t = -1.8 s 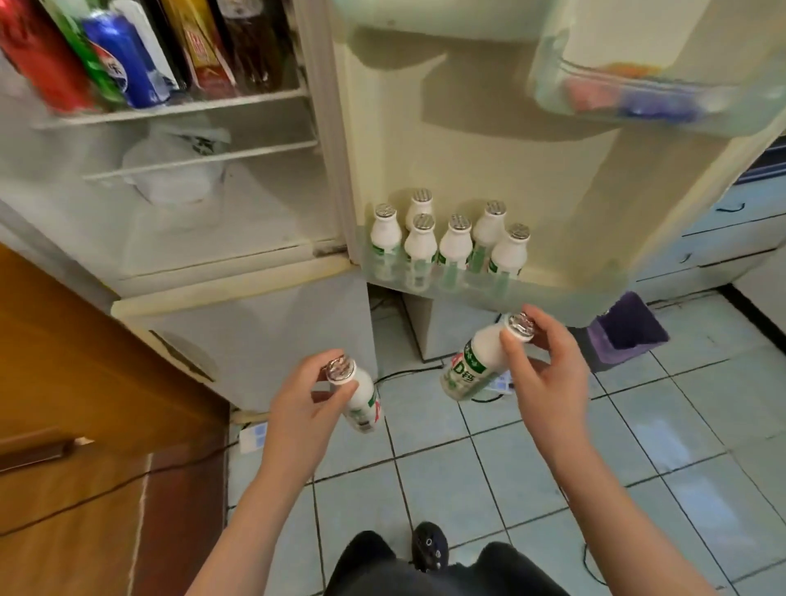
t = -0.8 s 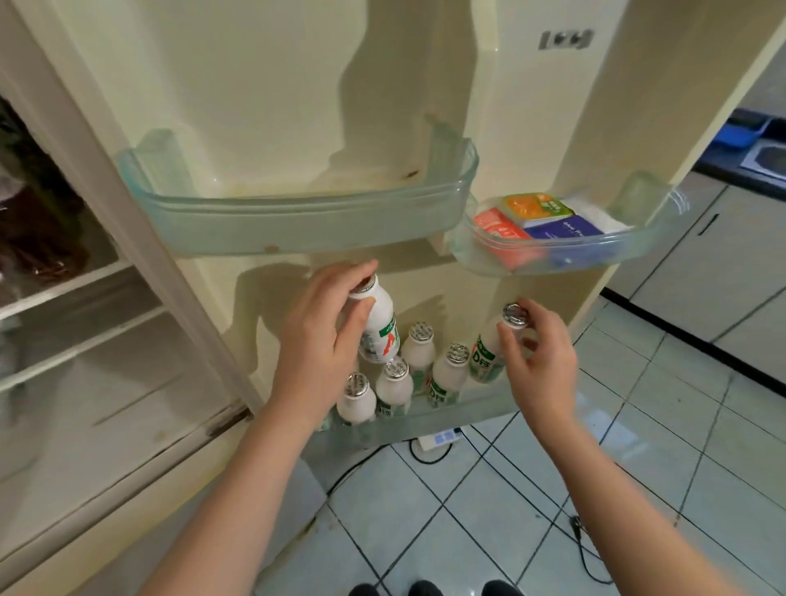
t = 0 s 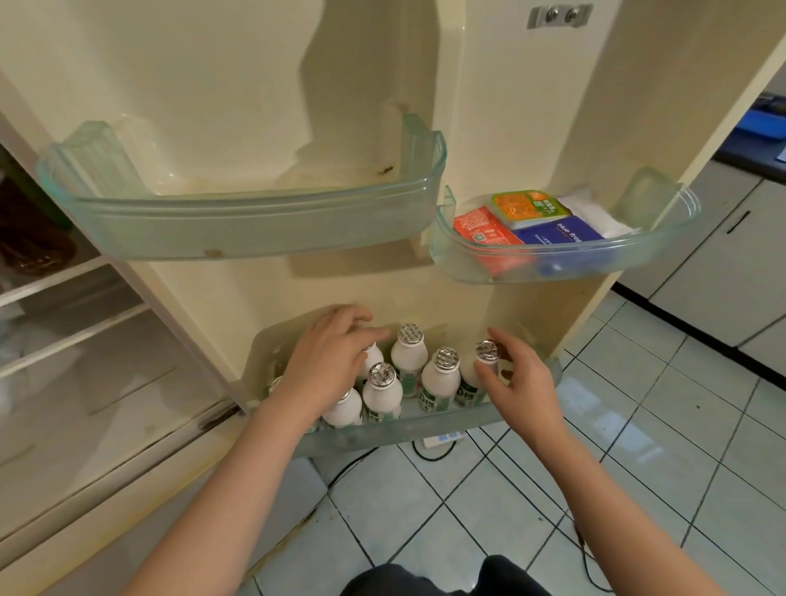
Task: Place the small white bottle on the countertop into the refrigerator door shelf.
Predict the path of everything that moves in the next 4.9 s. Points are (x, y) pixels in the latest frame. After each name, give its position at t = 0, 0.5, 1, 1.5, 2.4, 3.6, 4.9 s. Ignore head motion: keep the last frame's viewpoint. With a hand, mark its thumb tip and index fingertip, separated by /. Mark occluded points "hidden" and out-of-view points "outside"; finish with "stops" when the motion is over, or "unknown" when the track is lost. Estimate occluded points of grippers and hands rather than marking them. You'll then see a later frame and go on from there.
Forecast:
small white bottle with foil cap: (370, 360) (352, 354) stops
small white bottle with foil cap: (278, 388) (278, 388) (278, 388) (288, 410) (281, 414) stops
small white bottle with foil cap: (324, 352) (324, 352) (324, 352) (324, 352) (324, 352) (318, 363) (286, 367)
left hand: (363, 347)/(388, 325) (214, 337)/(157, 306) (224, 326)/(153, 276) (224, 324)/(186, 279) (226, 324)/(182, 280) (227, 330)/(171, 282) (225, 327)/(186, 283)
right hand: (478, 363)/(487, 329) (367, 348)/(360, 329) (282, 396)/(256, 371) (259, 402)/(295, 380) (262, 409)/(281, 387) (312, 352)/(313, 328) (316, 366)/(334, 361)

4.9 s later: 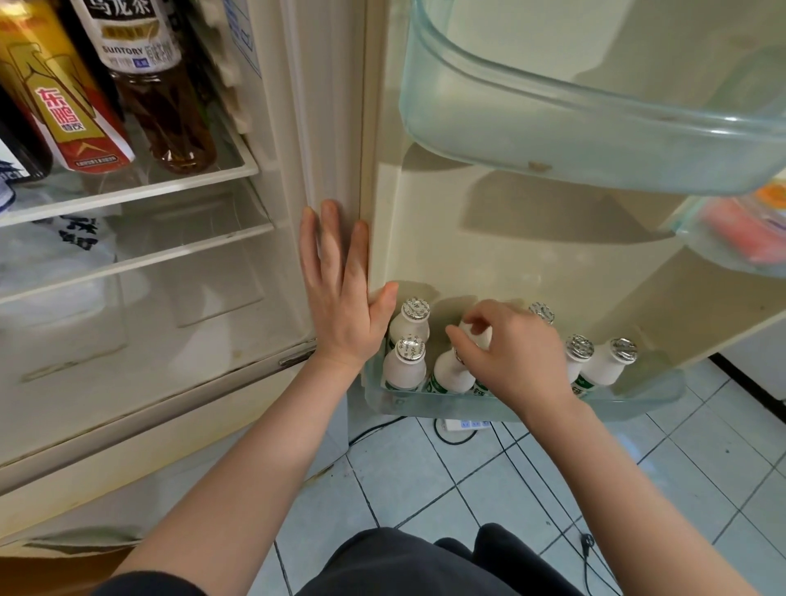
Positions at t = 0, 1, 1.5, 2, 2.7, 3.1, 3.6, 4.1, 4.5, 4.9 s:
small white bottle with foil cap: (474, 332) (474, 332) (474, 332) (479, 328) (451, 327) stops
left hand: (394, 265)/(365, 209) (396, 265)/(364, 210) (395, 267)/(370, 205) (395, 267)/(365, 211) (394, 267)/(365, 210) (396, 273)/(371, 212) (395, 267)/(366, 207) (396, 271)/(360, 210) (396, 263)/(345, 213) (392, 263)/(342, 212)
right hand: (452, 327)/(466, 325) (450, 359)/(437, 332) (488, 328)/(482, 312) (488, 316)/(483, 283) (441, 311)/(463, 293) (438, 313)/(455, 294) (438, 309)/(463, 295) (493, 348)/(510, 344) (489, 363)/(483, 340) (490, 365)/(487, 323)

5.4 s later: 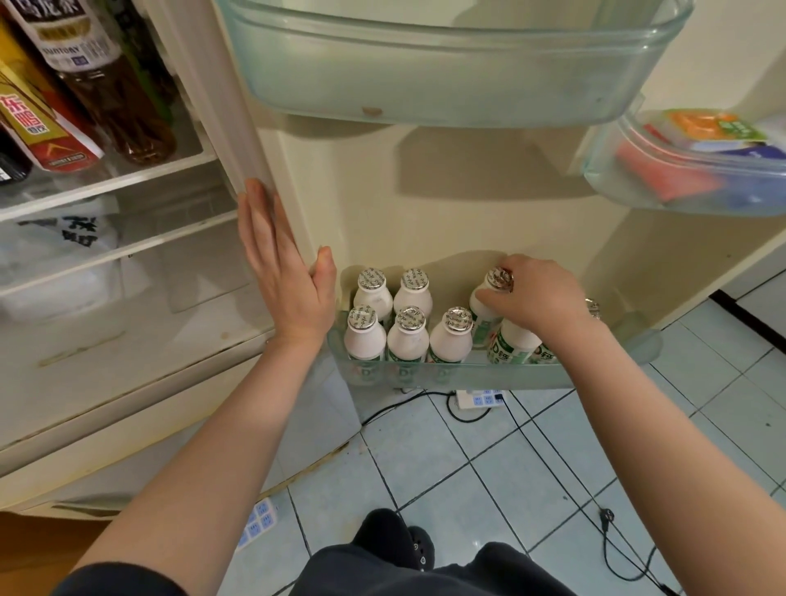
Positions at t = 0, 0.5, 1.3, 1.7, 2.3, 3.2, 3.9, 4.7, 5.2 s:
small white bottle with foil cap: (587, 311) (587, 311) (587, 311) (587, 311) (587, 311) (587, 311) (553, 327) (495, 299) (496, 298)
small white bottle with foil cap: (490, 299) (467, 298) (451, 298) stops
small white bottle with foil cap: (513, 340) (513, 340) (513, 340) (513, 340) (500, 335) (492, 339) stops
right hand: (484, 285)/(500, 266) (468, 294)/(471, 269) (449, 288)/(451, 275) (468, 280)/(467, 261) (490, 314)/(500, 299) (486, 329)/(489, 297) (557, 301)/(568, 284) (490, 291)/(498, 273) (490, 293)/(492, 269)

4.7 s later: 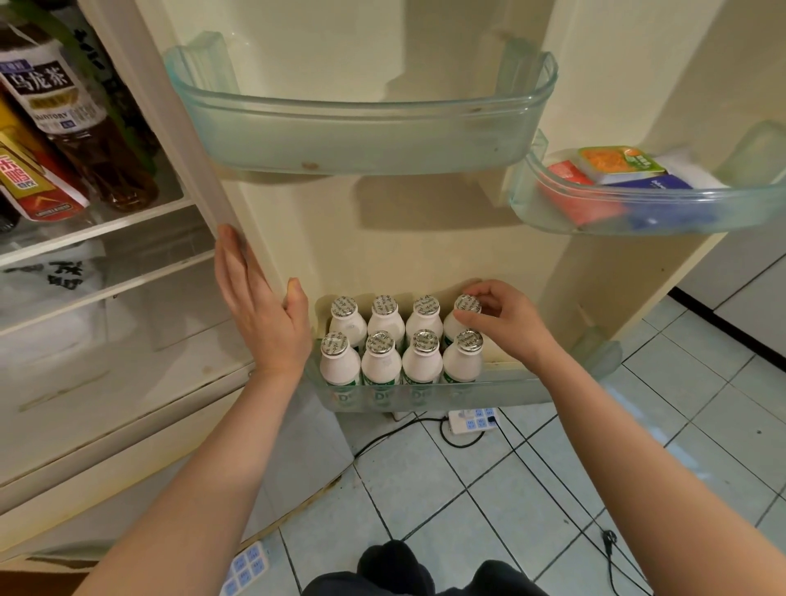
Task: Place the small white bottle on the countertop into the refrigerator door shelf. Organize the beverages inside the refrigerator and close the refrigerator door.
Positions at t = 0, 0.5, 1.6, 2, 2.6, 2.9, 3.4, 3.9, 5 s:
left hand: (285, 274)/(239, 234) (286, 275)/(240, 233) (285, 276)/(239, 233) (240, 290)/(233, 260) outside outside unknown
right hand: (456, 313)/(462, 295) (455, 314)/(457, 292) (483, 301)/(465, 329) (444, 296)/(431, 305) (4, 317)/outside outside outside outside outside

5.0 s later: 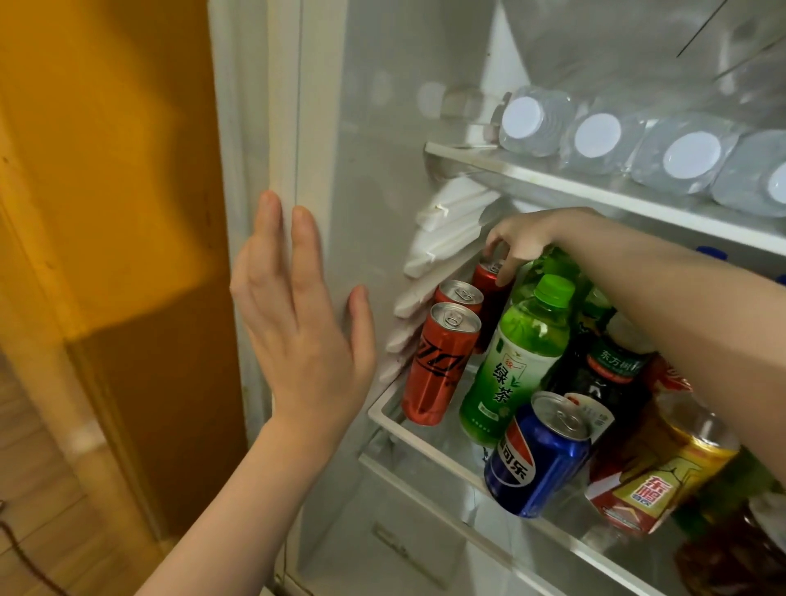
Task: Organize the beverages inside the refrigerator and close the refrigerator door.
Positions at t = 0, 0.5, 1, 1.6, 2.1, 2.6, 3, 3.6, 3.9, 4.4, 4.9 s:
red cola can: (490, 289) (496, 282) (496, 288) (497, 281) (485, 273) stops
red cola can: (457, 297) (457, 297) (457, 297) (457, 297) (457, 297) (468, 299) (474, 291) (482, 290) (483, 291) (482, 288) (455, 282)
left hand: (349, 270)/(294, 208) (351, 272)/(304, 218) stops
right hand: (494, 283)/(484, 254) (514, 279)/(491, 252) (483, 267)/(498, 255) (508, 272)/(494, 254) (472, 268)/(477, 260) (433, 300)/(462, 291) (466, 283)/(485, 275) (476, 272)/(492, 269) (472, 275)/(496, 272) (469, 263)/(494, 262) (442, 279)/(467, 284)

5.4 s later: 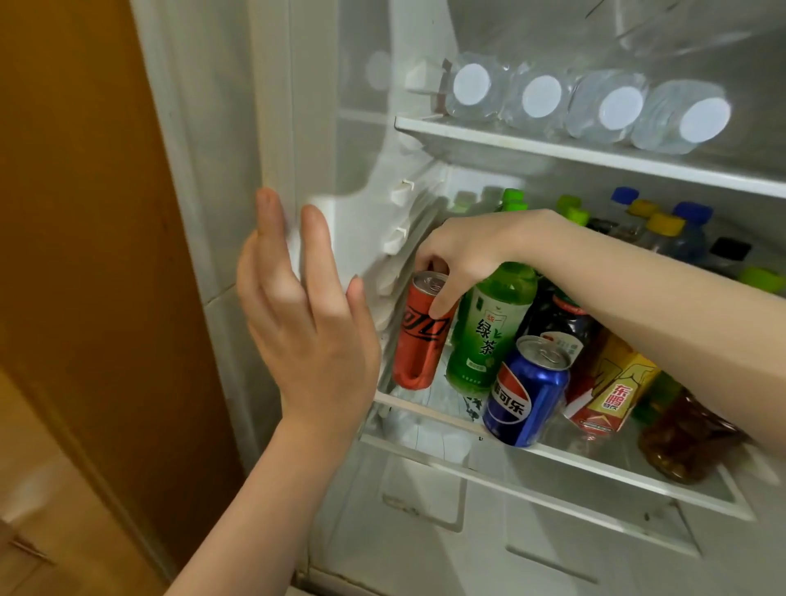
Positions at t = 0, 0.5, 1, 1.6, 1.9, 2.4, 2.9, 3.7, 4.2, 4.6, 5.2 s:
red cola can: (424, 332) (435, 292) (438, 294) (440, 292) (433, 294) stops
blue Pepsi can: (526, 391) (526, 391) (526, 391) (526, 391) (526, 391) (526, 391) (522, 393) (412, 355) (417, 355) (417, 355) (424, 340)
left hand: (341, 262)/(308, 212) (347, 259)/(310, 214) (344, 261)/(302, 216) (345, 260)/(306, 214) (341, 267)/(310, 214) (331, 286)/(315, 217) (327, 282)/(325, 227) (341, 274)/(322, 223) (370, 342)/(364, 300) (426, 410)/(402, 362) (435, 380)/(396, 335)
right hand: (429, 318)/(424, 288) (442, 279)/(435, 249) (445, 280)/(431, 246) (433, 266)/(427, 235) (447, 239)/(437, 217) (539, 316)/(548, 301) (509, 374)/(535, 346) (404, 347)/(424, 331) (445, 370)/(456, 343) (514, 465)/(520, 444) (523, 480)/(521, 439)

